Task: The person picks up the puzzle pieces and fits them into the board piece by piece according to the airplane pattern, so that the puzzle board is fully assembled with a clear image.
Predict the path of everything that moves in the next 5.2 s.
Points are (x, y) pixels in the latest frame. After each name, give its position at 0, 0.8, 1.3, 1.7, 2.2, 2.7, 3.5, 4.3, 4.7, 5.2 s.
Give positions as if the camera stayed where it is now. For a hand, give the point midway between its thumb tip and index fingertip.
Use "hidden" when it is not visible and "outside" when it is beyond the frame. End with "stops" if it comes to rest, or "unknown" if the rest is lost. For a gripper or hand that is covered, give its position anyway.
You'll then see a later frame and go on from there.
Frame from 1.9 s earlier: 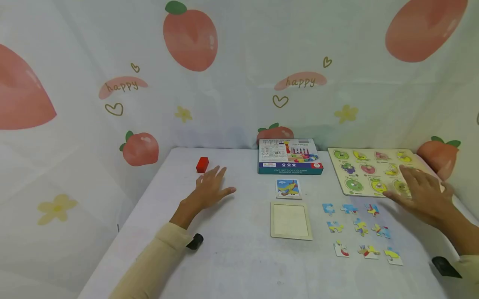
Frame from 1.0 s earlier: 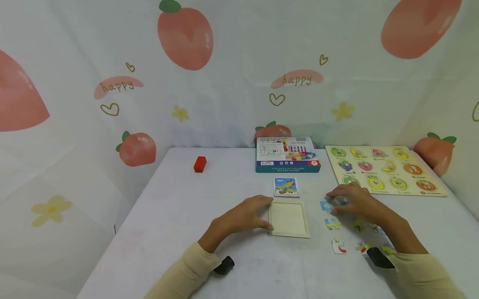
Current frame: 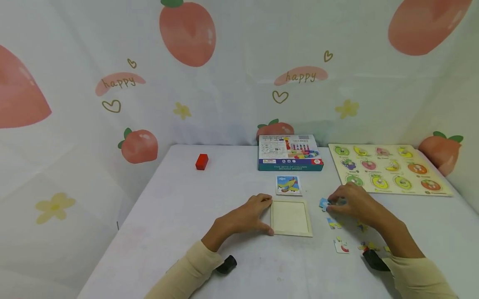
blue sky corner puzzle piece: (324, 203) (286, 206) (279, 207) stops
right hand: (326, 208) (287, 210) (280, 210) (280, 207) (281, 207) (285, 206) (326, 210) (349, 208) stops

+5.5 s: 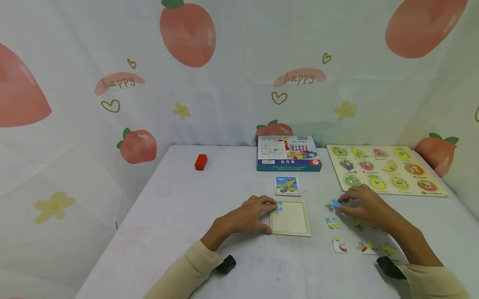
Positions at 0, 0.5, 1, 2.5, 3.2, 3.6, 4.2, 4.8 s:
blue sky edge puzzle piece: (335, 204) (309, 201) (290, 205) stops
right hand: (336, 208) (309, 205) (291, 208) (288, 210) (288, 208) (307, 206) (343, 207) (368, 209)

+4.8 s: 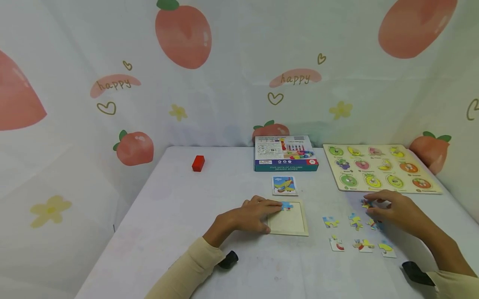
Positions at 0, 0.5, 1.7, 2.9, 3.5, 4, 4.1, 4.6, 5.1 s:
puzzle piece with red airplane tail: (366, 203) (366, 203) (365, 205) (307, 204) (296, 206) stops
right hand: (364, 207) (369, 207) (368, 208) (307, 208) (296, 209) (295, 210) (294, 210) (292, 209) (290, 210)

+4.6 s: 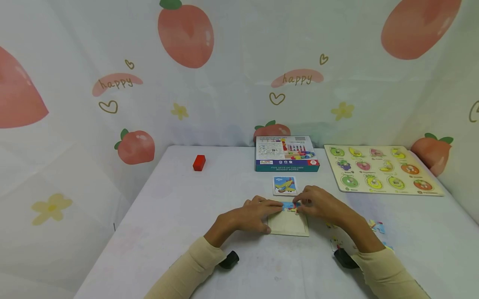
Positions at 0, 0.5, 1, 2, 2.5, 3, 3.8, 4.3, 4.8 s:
blue and yellow edge puzzle piece: hidden hidden hidden hidden hidden hidden (331, 223) (329, 222) (312, 215)
right hand: (293, 209) (291, 210) (292, 211) (289, 210) (293, 208) (296, 208) (332, 227) (331, 227) (314, 219)

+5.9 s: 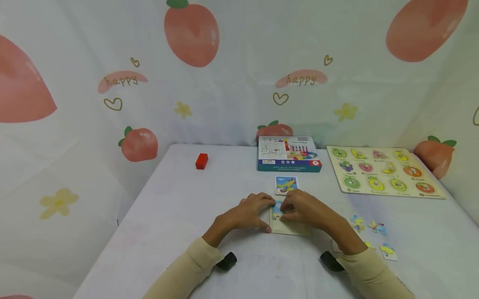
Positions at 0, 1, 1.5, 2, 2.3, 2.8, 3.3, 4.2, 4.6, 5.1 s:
right hand: (279, 217) (278, 218) (278, 217) (279, 216) (283, 213) (308, 215) (340, 222) (359, 226) stops

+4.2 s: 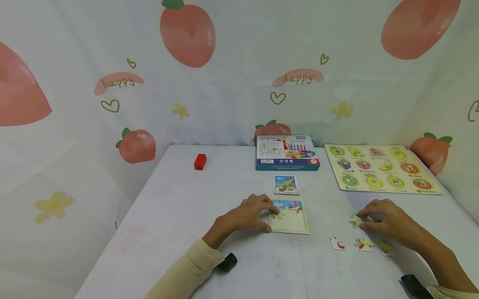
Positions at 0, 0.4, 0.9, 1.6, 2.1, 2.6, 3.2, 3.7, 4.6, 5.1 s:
yellow airplane body puzzle piece: (356, 220) (355, 219) (353, 217) (320, 211) (298, 214) (287, 214) stops
right hand: (358, 224) (357, 223) (355, 222) (322, 216) (300, 216) (289, 217) (288, 218) (288, 218) (297, 213) (333, 215)

